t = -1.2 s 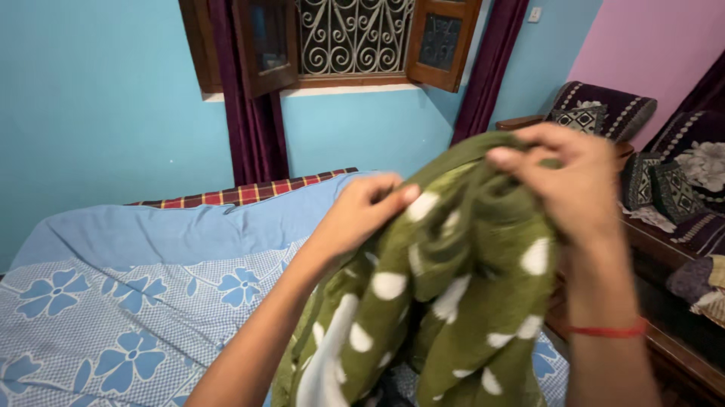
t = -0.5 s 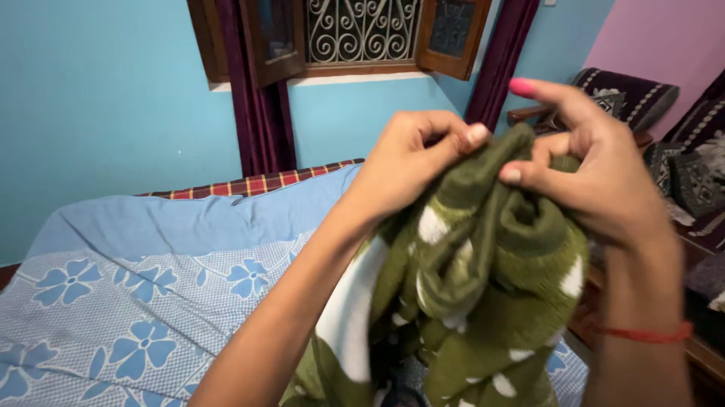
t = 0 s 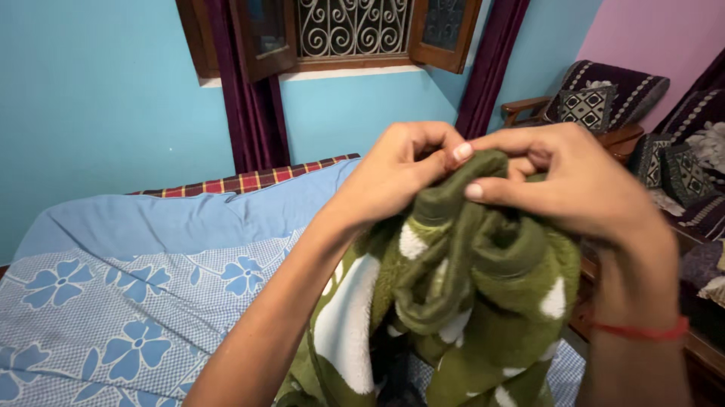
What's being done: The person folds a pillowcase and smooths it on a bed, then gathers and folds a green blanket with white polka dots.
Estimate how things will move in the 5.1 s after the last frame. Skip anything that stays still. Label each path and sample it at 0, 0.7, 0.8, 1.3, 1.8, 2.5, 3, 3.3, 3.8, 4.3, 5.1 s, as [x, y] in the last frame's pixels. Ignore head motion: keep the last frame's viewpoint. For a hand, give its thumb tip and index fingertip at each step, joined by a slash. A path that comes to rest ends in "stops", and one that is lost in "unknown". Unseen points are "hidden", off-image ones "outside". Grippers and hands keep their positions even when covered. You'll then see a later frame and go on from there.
green blanket with white polka dots: [442, 294] [439, 277] [441, 278] [428, 261] [393, 254] [363, 311] [381, 348] [385, 340] [392, 315] [400, 312] [384, 289]
left hand: [466, 150]/[465, 170] [327, 242]/[324, 243] [321, 224]/[320, 228] [463, 274]/[390, 160] [362, 153]/[335, 128] [267, 216]/[268, 211] [226, 304]/[182, 305] [290, 296]/[259, 278] [329, 290]/[323, 276] [319, 282]/[320, 272] [305, 263]/[309, 259]
right hand: [476, 195]/[460, 162] [541, 158]/[537, 147] [530, 158]/[527, 146] [414, 157]/[412, 139] [469, 145]/[468, 110] [403, 311]/[389, 304] [348, 355]/[354, 358] [328, 343]/[348, 346] [336, 283]/[352, 293] [335, 272]/[347, 281] [325, 252]/[335, 264]

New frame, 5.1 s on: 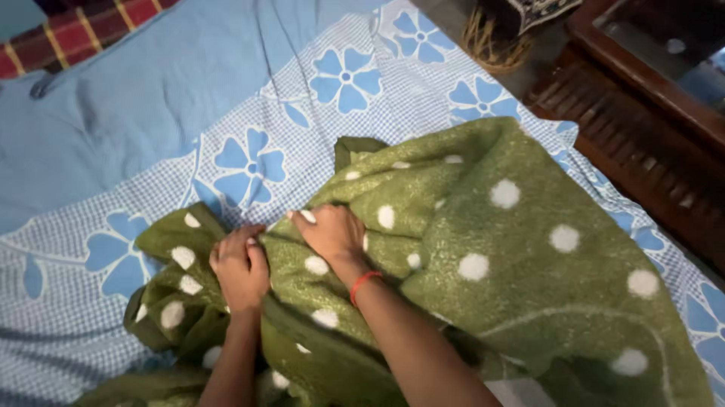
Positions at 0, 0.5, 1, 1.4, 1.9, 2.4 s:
green blanket with white polka dots: [425, 277] [394, 231] [343, 238] [365, 269] [425, 360] [419, 380]
left hand: [255, 243]/[261, 229] [230, 211]/[232, 197] [196, 197]/[203, 189] [192, 235]/[200, 223] [249, 365]/[222, 347] outside
right hand: [291, 214]/[317, 227] [274, 180]/[296, 193] [254, 156]/[278, 172] [260, 186]/[297, 195] outside/[362, 352] outside/[434, 389]

